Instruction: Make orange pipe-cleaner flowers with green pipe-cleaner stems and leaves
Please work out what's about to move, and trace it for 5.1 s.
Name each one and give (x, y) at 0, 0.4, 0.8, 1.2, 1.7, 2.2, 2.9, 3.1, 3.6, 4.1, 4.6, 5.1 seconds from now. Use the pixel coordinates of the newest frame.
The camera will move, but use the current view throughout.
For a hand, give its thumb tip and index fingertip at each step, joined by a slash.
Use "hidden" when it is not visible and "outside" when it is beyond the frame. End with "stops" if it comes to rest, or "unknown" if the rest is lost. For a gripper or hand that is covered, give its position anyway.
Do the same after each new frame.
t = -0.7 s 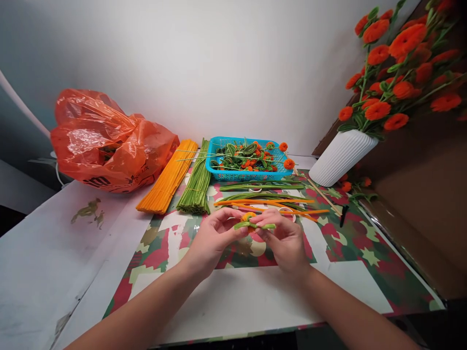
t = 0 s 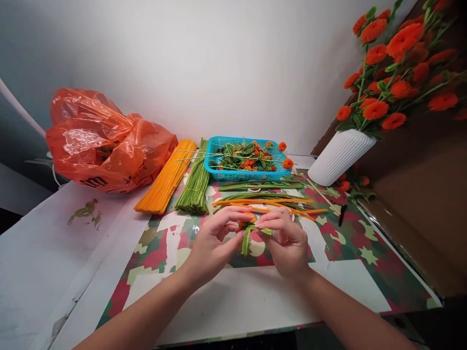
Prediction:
orange pipe-cleaner flower with short green stem: (248, 228) (250, 231) (245, 230) (246, 225) (250, 226) (250, 227) (249, 225) (250, 229) (250, 227) (245, 223) (252, 228) (241, 222)
left hand: (248, 231)/(254, 223) (249, 231)/(254, 226) (249, 228)/(249, 221) (247, 223)/(244, 215) (250, 228)/(251, 220) (248, 227)/(248, 223) (251, 228)/(251, 224) (249, 224)/(252, 224) (246, 231)/(251, 230) (245, 218)/(246, 218) (244, 231)/(255, 230) (247, 216)/(245, 215)
right hand: (258, 229)/(256, 231) (253, 225)/(251, 227) (254, 237)/(241, 241) (256, 229)/(251, 231) (260, 223)/(258, 224) (255, 228)/(253, 236) (257, 229)/(252, 233) (257, 228)/(252, 232) (252, 229)/(257, 229) (256, 226)/(248, 228) (247, 225)/(245, 235) (253, 226)/(245, 227)

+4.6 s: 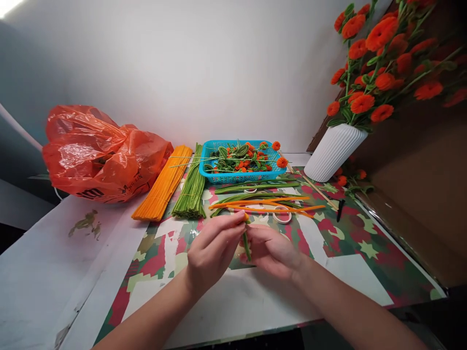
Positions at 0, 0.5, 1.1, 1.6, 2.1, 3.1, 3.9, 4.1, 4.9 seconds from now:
orange pipe-cleaner flower with short green stem: (246, 229) (235, 224) (247, 231) (241, 218) (239, 221) (236, 221) (236, 221) (239, 230) (240, 218)
left hand: (238, 233)/(248, 232) (240, 218)/(239, 217) (240, 233)/(248, 232) (249, 226)/(248, 228) (237, 224)/(236, 232) (241, 231)/(239, 238) (238, 229)/(236, 235) (243, 233)/(238, 241) (238, 227)/(239, 232)
right hand: (241, 227)/(240, 237) (247, 227)/(239, 229) (240, 223)/(238, 234) (248, 218)/(247, 225) (242, 221)/(242, 229) (246, 227)/(237, 234) (246, 227)/(239, 229) (249, 229)/(242, 233) (243, 224)/(241, 223)

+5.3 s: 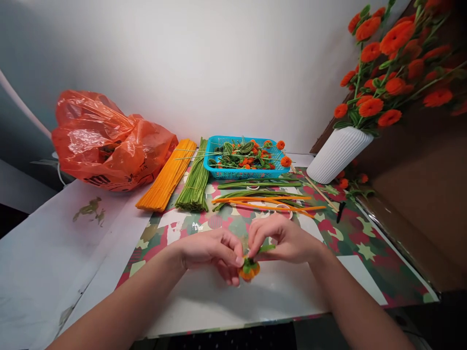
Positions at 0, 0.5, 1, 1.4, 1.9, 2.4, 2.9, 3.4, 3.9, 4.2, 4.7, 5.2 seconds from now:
orange pipe-cleaner flower with short green stem: (250, 266) (243, 216) (239, 260) (245, 215) (244, 255) (247, 222) (248, 249) (243, 217) (247, 216) (244, 220) stops
left hand: (244, 262)/(239, 262) (247, 218)/(245, 211) (245, 249)/(245, 253) (249, 221)/(247, 210) (252, 246)/(249, 256) (253, 226)/(252, 217) (254, 237)/(257, 254) (244, 221)/(246, 209) (244, 223)/(241, 218) (240, 220)/(242, 221) (244, 221)/(242, 226) (245, 218)/(243, 222)
right hand: (251, 257)/(249, 257) (246, 218)/(243, 215) (246, 252)/(242, 251) (249, 213)/(251, 211) (244, 256)/(246, 245) (249, 217)/(255, 218) (249, 243)/(253, 232) (259, 209)/(256, 213) (249, 218)/(255, 232) (251, 223)/(257, 235) (251, 218)/(255, 229) (249, 222)/(258, 235)

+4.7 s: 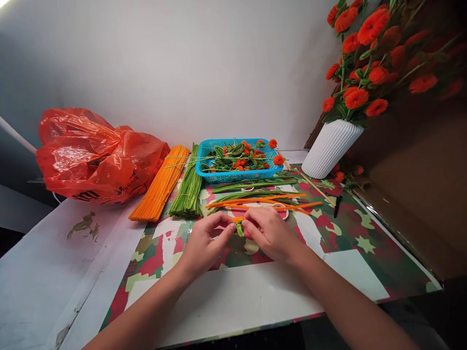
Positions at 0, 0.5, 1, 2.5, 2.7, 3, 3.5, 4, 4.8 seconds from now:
left hand: (237, 225)/(236, 230) (238, 221)/(237, 225) (239, 226)/(239, 228) (238, 220)/(238, 211) (238, 222)/(237, 211) (239, 225)/(238, 215) (235, 221)/(235, 212) (238, 228)/(240, 227) (235, 221)/(231, 225)
right hand: (245, 221)/(250, 231) (243, 225)/(253, 238) (242, 223)/(240, 226) (242, 220)/(237, 221) (242, 222)/(240, 223) (242, 227)/(240, 231) (242, 223)/(247, 233) (242, 230)/(247, 240) (241, 223)/(240, 232)

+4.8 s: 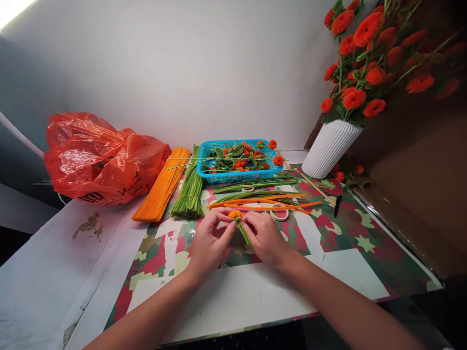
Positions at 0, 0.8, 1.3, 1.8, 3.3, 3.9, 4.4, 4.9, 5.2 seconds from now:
left hand: (235, 221)/(232, 225) (234, 227)/(231, 228) (236, 226)/(237, 227) (235, 227)/(237, 233) (232, 219)/(231, 221) (232, 226)/(236, 230) (231, 217)/(232, 220) (234, 223)/(239, 218) (236, 223)/(240, 224)

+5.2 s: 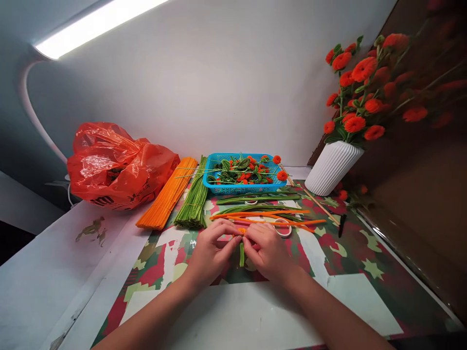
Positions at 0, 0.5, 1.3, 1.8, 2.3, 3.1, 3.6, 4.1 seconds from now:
left hand: (239, 236)/(243, 238) (236, 233)/(235, 238) (226, 229)/(233, 228) (227, 231)/(233, 225) (226, 228)/(227, 212) (225, 220)/(223, 209) (217, 221)/(222, 217) (216, 222)/(219, 219)
right hand: (245, 238)/(248, 250) (259, 218)/(260, 226) (252, 219)/(248, 221) (270, 200)/(270, 198) (325, 233)/(315, 231) (319, 233)/(322, 223) (321, 197)/(325, 191) (279, 184)/(281, 179)

